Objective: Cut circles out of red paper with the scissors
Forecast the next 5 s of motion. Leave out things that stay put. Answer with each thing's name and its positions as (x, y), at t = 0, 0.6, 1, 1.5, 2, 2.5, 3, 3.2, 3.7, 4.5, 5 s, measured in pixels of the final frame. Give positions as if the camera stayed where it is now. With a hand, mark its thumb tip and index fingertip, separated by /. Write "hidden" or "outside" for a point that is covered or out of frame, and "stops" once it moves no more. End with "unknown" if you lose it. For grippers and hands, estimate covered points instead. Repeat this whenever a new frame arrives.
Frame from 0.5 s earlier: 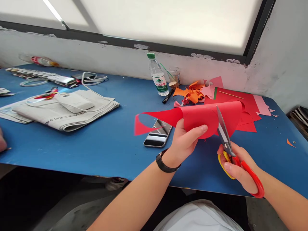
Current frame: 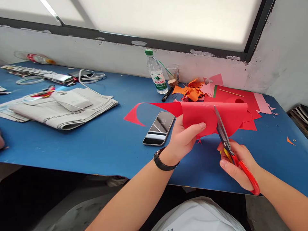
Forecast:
red paper sheet with curved cutouts: (206, 117) (204, 116) (201, 114) stops
left hand: (209, 123)/(205, 117) (207, 117)/(205, 113) (204, 114)/(201, 110) (205, 117)/(202, 112) (204, 117)/(201, 112) (207, 116)/(204, 112) (205, 117)/(202, 111) stops
right hand: (218, 163)/(218, 155) (220, 163)/(217, 157) (218, 163)/(217, 157) (221, 157)/(218, 156) (221, 161)/(218, 158) (221, 154)/(219, 158) (219, 153)/(220, 158) (220, 153)/(220, 158) (220, 154)/(220, 158) stops

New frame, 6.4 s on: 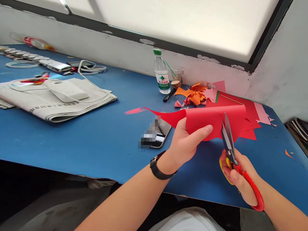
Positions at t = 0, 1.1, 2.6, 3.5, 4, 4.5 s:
red paper sheet with curved cutouts: (209, 120) (210, 121) (216, 122) (215, 122) (216, 121) (220, 120)
left hand: (215, 124)/(214, 119) (217, 125)/(214, 120) (221, 134)/(220, 128) (221, 135)/(217, 131) (221, 136)/(217, 129) (218, 126)/(217, 123)
right hand: (227, 172)/(220, 163) (231, 170)/(219, 160) (227, 173)/(220, 164) (222, 177)/(216, 162) (222, 174)/(217, 161) (219, 168)/(218, 158)

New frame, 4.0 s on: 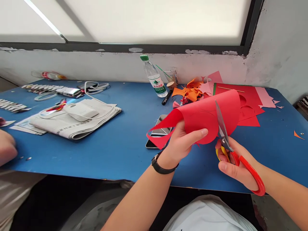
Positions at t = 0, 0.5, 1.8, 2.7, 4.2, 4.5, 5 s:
red paper sheet with curved cutouts: (205, 114) (209, 113) (211, 114) (208, 115) stops
left hand: (211, 129)/(208, 121) (207, 118)/(207, 116) (212, 121)/(213, 124) (211, 125)/(212, 127) (210, 124)/(209, 127) (210, 124)/(208, 128) (210, 123)/(209, 123)
right hand: (217, 165)/(216, 152) (215, 159)/(218, 149) (216, 161)/(219, 147) (220, 151)/(220, 148) (227, 156)/(219, 148) (228, 154)/(219, 149) (227, 156)/(220, 149)

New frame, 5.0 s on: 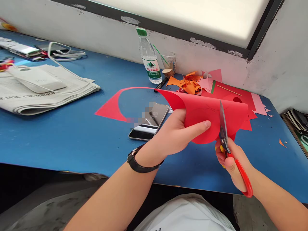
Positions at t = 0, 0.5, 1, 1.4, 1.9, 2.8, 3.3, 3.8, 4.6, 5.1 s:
red paper sheet with curved cutouts: (211, 114) (211, 114) (210, 114) (210, 114) (207, 115) (204, 115) (209, 117) (212, 114) (213, 116) (211, 114)
left hand: (213, 122)/(211, 121) (214, 122)/(211, 123) (212, 123)/(211, 123) (212, 125)/(210, 124) (205, 109)/(193, 115) (210, 119)/(207, 109) (212, 123)/(210, 108) (212, 123)/(209, 109) (212, 124)/(209, 107) (210, 124)/(206, 96)

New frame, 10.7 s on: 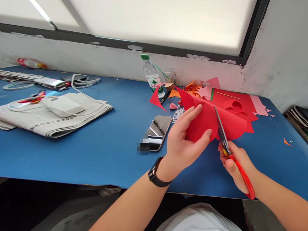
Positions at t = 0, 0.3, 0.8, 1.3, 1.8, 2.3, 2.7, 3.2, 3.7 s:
left hand: (208, 131)/(202, 106) (205, 130)/(203, 106) (207, 129)/(201, 105) (207, 130)/(202, 106) (206, 128)/(202, 106) (205, 128)/(201, 104) (203, 125)/(190, 100) (202, 122)/(204, 115) (206, 124)/(204, 115)
right hand: (226, 159)/(218, 154) (225, 159)/(218, 154) (225, 160)/(218, 156) (223, 164)/(218, 156) (223, 161)/(217, 157) (223, 163)/(218, 157) (223, 164)/(218, 157) (225, 160)/(219, 155) (225, 159)/(219, 156)

